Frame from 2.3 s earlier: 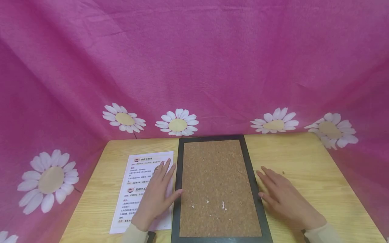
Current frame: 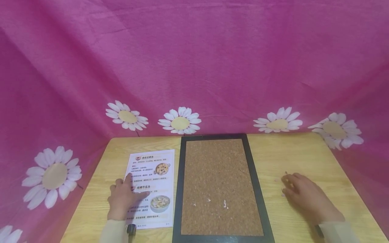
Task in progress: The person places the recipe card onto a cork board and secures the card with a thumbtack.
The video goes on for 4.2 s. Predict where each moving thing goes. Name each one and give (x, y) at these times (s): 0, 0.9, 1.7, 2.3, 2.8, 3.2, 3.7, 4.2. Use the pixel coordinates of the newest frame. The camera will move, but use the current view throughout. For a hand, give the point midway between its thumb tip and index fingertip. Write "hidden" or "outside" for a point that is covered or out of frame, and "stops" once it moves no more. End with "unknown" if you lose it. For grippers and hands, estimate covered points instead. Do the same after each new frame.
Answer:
laminated recipe card: (146, 188) (144, 188) (143, 187) (146, 188) (149, 189) (145, 184) (140, 174) (149, 167)
left hand: (144, 180) (137, 186) (135, 187) (134, 185) (130, 182) (127, 180) (121, 176) (132, 169)
right hand: (281, 181) (289, 186) (298, 189) (297, 190) (296, 189) (294, 189) stops

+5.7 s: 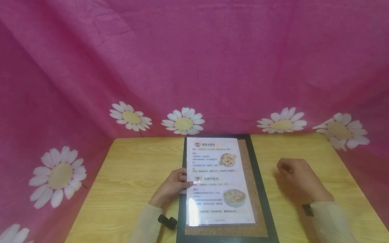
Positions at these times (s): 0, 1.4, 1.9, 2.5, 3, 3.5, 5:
small pink thumbtack: hidden hidden (248, 142) (241, 141) (238, 143) (237, 144) hidden
left hand: (196, 176) (198, 180) (196, 178) (189, 174) stops
right hand: (277, 168) (259, 148) (250, 141) (242, 138) (239, 140) stops

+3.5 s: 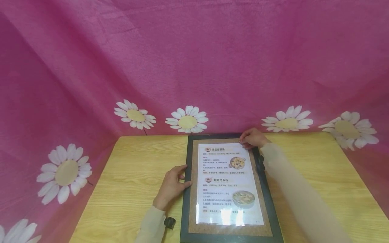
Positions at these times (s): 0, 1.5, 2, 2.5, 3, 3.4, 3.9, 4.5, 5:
right hand: (241, 141) (242, 140) (253, 138) (273, 143) (289, 157) (292, 167) (292, 171) stops

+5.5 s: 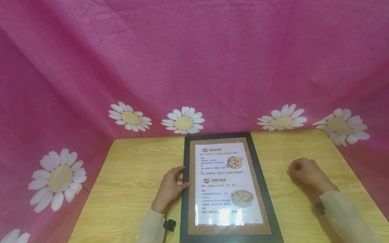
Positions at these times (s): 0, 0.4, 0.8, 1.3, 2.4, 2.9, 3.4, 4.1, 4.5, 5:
small red thumbtack: (289, 171) (291, 171) (291, 170) (291, 170) (253, 154) hidden hidden hidden hidden hidden
right hand: (288, 171) (289, 170) (290, 170) (291, 172) (253, 155) (232, 148) (217, 143) (203, 141) stops

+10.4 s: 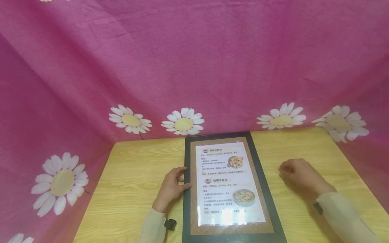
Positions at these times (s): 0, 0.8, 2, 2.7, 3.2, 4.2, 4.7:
small pale thumbtack: (281, 175) (282, 175) (251, 191) (228, 203) (211, 218) (207, 223) (207, 222)
right hand: (278, 170) (280, 175) (251, 189) (233, 202) (217, 215) (213, 223) (213, 219)

